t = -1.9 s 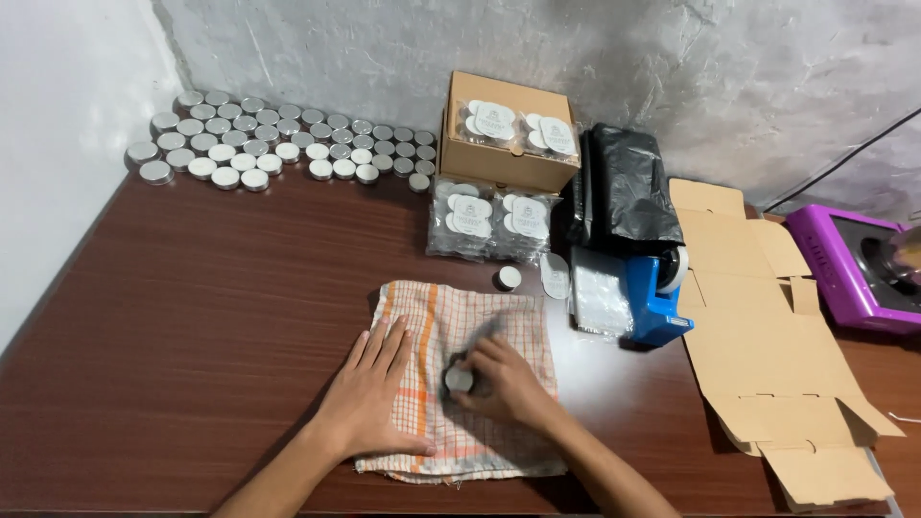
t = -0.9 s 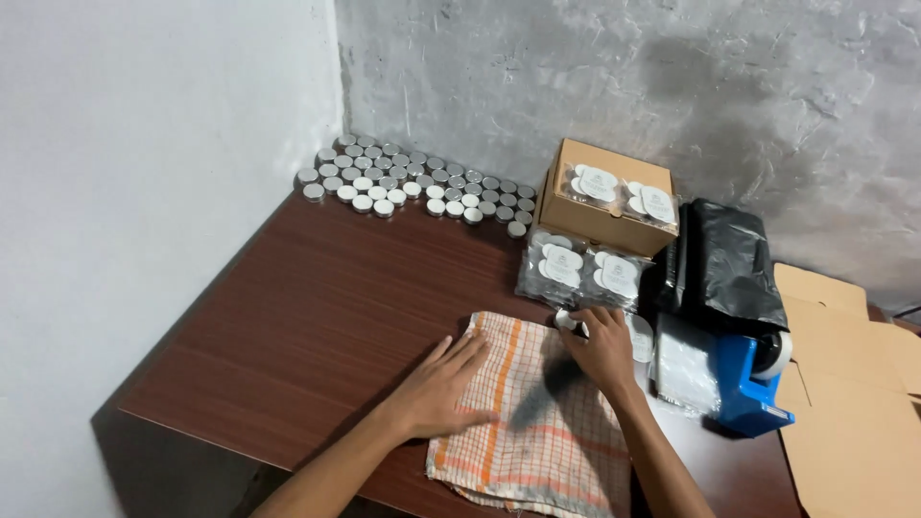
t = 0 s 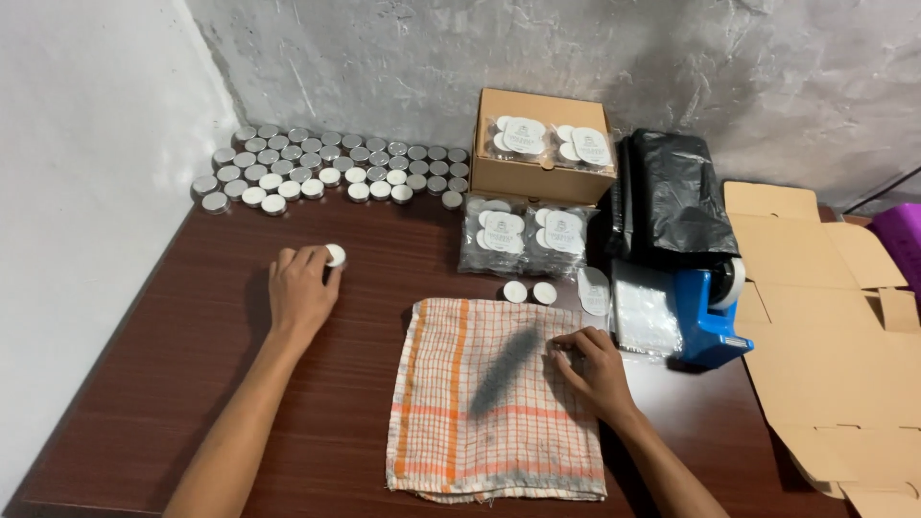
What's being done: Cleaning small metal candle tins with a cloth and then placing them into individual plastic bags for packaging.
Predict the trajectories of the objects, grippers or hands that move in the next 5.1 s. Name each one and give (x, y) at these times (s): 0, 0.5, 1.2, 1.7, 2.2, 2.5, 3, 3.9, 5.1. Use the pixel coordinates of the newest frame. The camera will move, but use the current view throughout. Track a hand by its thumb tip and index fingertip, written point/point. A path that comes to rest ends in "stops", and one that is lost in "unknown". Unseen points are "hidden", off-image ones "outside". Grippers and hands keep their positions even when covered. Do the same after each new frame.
tealight candle tin: (334, 255) (463, 347) (489, 398) (532, 331) (483, 399) (502, 376) (495, 387) (551, 291) (551, 291)
tealight candle tin: (273, 204) (273, 204) (273, 204) (273, 204) (273, 204) (273, 204) (273, 204) (273, 204) (459, 347)
left hand: (336, 268)/(329, 263) (462, 381)/(446, 331) (450, 469)/(431, 366) (450, 477)/(430, 366) (450, 474)/(427, 363) (449, 477)/(426, 368) (450, 477)/(427, 369) (437, 451)/(422, 359) (459, 366)/(458, 341)
right hand: (553, 354)/(555, 343) (554, 360)/(554, 343) (484, 418)/(486, 386) (522, 340)/(536, 329) (478, 417)/(482, 392) (498, 389)/(503, 368) (491, 408)/(494, 377) (521, 327)/(518, 315) (548, 362)/(553, 352)

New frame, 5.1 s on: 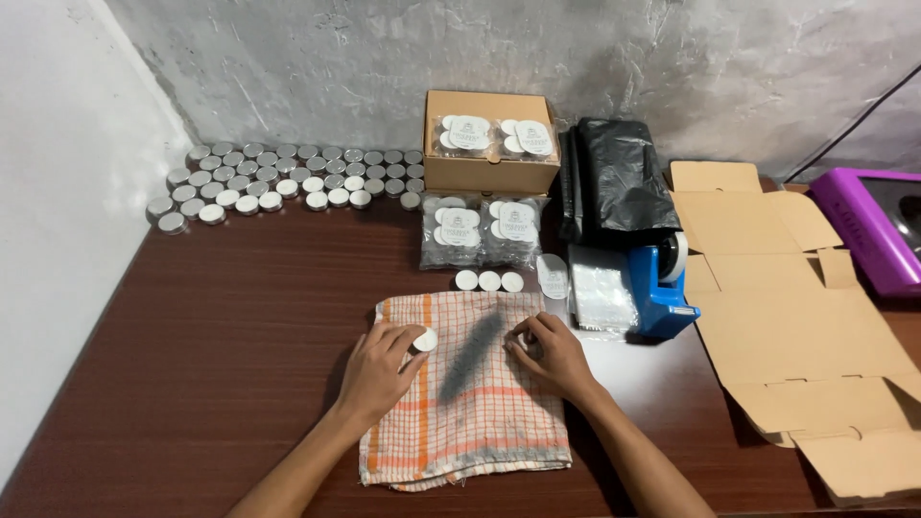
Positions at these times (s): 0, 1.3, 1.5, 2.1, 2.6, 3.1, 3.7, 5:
tealight candle tin: (424, 340) (457, 366) (481, 340) (454, 386) (491, 326) (471, 339) (459, 360) (526, 291)
left hand: (426, 357)/(424, 334) (450, 455)/(399, 360) (448, 459)/(400, 363) (448, 462)/(397, 360) (450, 464)/(398, 363) (447, 463)/(398, 362) (451, 461)/(402, 359) (387, 469)/(394, 405)
right hand: (512, 345)/(515, 335) (453, 376)/(452, 357) (478, 350)/(481, 327) (457, 377)/(454, 373) (486, 337)/(487, 316) (466, 358)/(476, 317) (455, 373)/(459, 355) (522, 303)/(532, 283)

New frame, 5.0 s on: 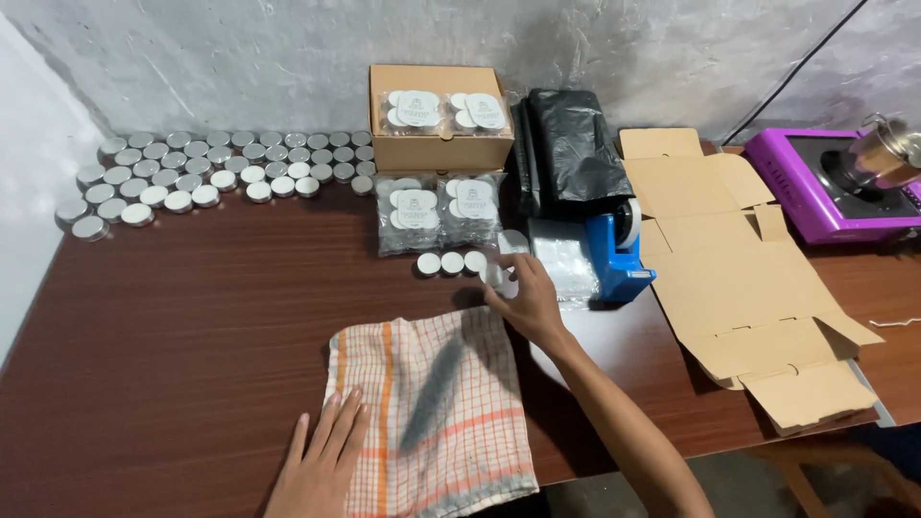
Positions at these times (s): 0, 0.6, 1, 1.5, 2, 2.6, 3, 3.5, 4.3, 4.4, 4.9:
tealight candle tin: (491, 275) (440, 296) stops
orange and white checkered cloth: (429, 417) (427, 421) (547, 416) (619, 407) (617, 394) stops
clear plastic bag: hidden hidden hidden hidden (562, 277) (523, 317) (524, 320) (530, 309) (400, 294) (393, 293) (381, 293)
left hand: (365, 471)/(366, 407) (355, 462)/(358, 438) outside/(494, 425) (617, 502)/(582, 408) (444, 516)/(419, 465) (461, 479)/(458, 428) (440, 447)/(443, 400) (407, 376)/(423, 331) (381, 296)/(385, 273) (368, 289)/(373, 275) (363, 289)/(359, 281)
right hand: (488, 287)/(496, 267) (444, 389)/(441, 338) (586, 439)/(572, 374) (607, 329)/(600, 306) (579, 291)/(577, 293) (549, 293)/(567, 264) (558, 302)/(565, 292) (581, 277)/(580, 264) (441, 266)/(440, 259) (428, 261)/(426, 250) (439, 307)/(452, 281)

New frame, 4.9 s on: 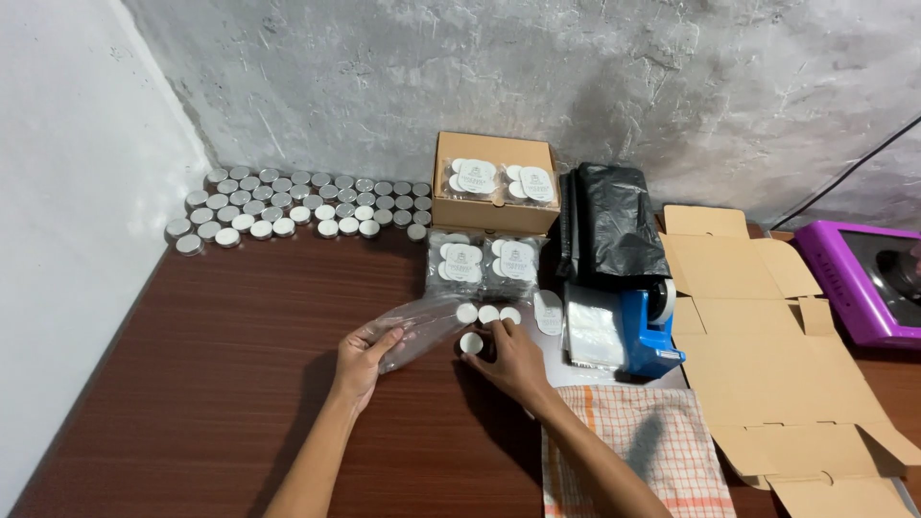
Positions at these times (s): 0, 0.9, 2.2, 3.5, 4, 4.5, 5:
tealight candle tin: (488, 314) (488, 314) (488, 314) (488, 314) (488, 314) (488, 314) (512, 321)
tealight candle tin: (509, 315) hidden hidden (488, 327) (447, 347) (412, 335) (424, 344)
tealight candle tin: (471, 342) (506, 306) (430, 358) (427, 360) (429, 369) (421, 360) (435, 370)
clear plastic bag: (417, 331) (422, 333) (445, 336) (450, 338) (451, 339) (437, 331) (457, 342)
left hand: (404, 329)/(401, 320) (413, 341)/(406, 323) (415, 339)/(428, 327) (421, 345)/(435, 326) (424, 361)/(433, 338) (417, 356)/(430, 331) (429, 355)/(446, 336)
right hand: (469, 354)/(484, 331) (500, 326)/(502, 293) (500, 316)/(483, 293) (499, 344)/(486, 316) (507, 306)/(494, 296) (486, 329)/(494, 306) (513, 340)/(508, 312)

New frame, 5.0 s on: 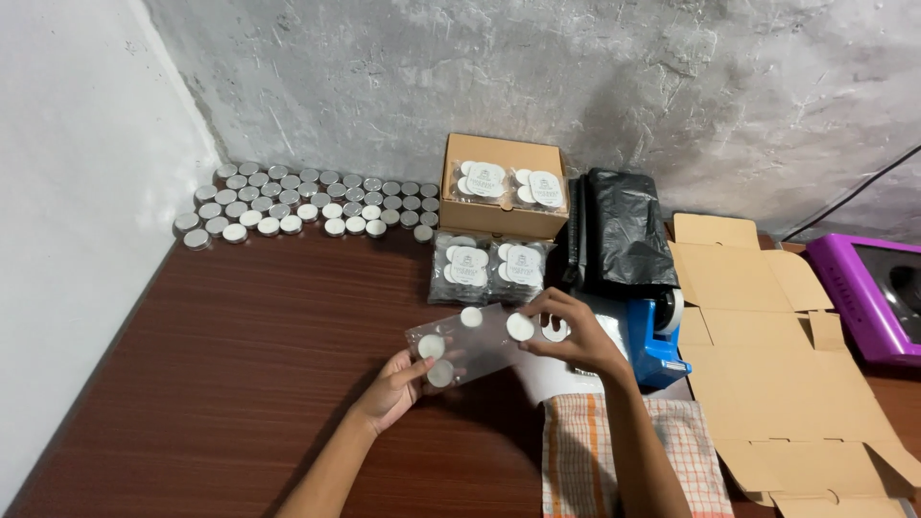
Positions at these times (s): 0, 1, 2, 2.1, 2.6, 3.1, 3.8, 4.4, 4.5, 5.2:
tealight candle tin: (471, 317) (485, 332) (510, 329) (505, 333) (486, 345) (464, 340) (492, 385) (500, 376) (499, 376) (492, 382)
tealight candle tin: (520, 327) (442, 337) (462, 362) (460, 360) (469, 367) (471, 368) (517, 381) (526, 373) (524, 375) (517, 383)
tealight candle tin: (430, 347) (406, 337) (430, 351) (430, 349) (439, 355) (436, 356) (495, 400) (500, 397) (498, 399) (488, 398)
tealight candle tin: (440, 373) (426, 357) (440, 377) (440, 375) (447, 381) (449, 382) (521, 397) (523, 392) (522, 396) (513, 399)
clear plastic bag: (463, 345) (436, 327) (465, 346) (463, 347) (469, 354) (465, 350) (501, 380) stops
left hand: (435, 358)/(452, 339) (413, 339)/(427, 322) (433, 352)/(450, 342) (434, 350)/(452, 344) (440, 360)/(457, 349) (445, 363)/(458, 346) (471, 385)/(479, 369) (489, 377)/(495, 346) (493, 387)/(500, 361) (485, 387)/(498, 369)
right hand: (520, 347)/(516, 318) (482, 348)/(488, 329) (511, 348)/(508, 313) (507, 354)/(501, 316) (497, 357)/(503, 341) (508, 341)/(490, 341) (518, 367)/(508, 360) (528, 356)/(522, 350) (528, 358)/(522, 353) (556, 338)/(552, 301)

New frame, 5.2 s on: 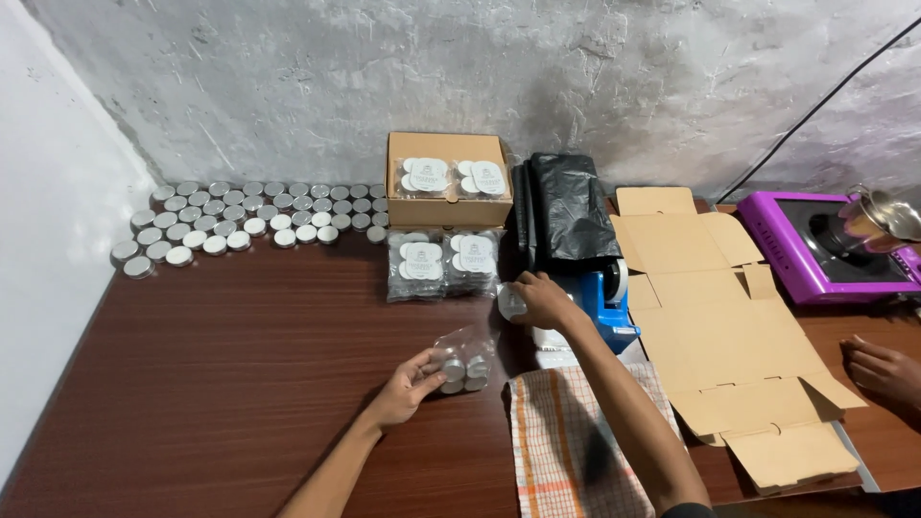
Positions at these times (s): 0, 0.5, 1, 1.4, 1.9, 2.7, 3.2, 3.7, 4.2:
white label card: (511, 301) (511, 294) (469, 326) (476, 325) (462, 359) (455, 374) (459, 375) (455, 364) (456, 365)
left hand: (447, 375)/(458, 357) (447, 378)/(459, 354) (448, 378)/(458, 363) (446, 380)/(457, 361) (449, 374)/(458, 363) (445, 372)/(454, 354) (443, 369)/(453, 354) (437, 358)/(445, 349) (435, 351)/(440, 353)
right hand: (514, 320)/(507, 285) (526, 291)/(528, 291) (479, 312)/(475, 310) (489, 309)/(486, 306) (470, 347)/(470, 346) (464, 359)/(465, 357) (488, 318)/(480, 307) (479, 347)/(473, 341) (477, 351)/(473, 343)

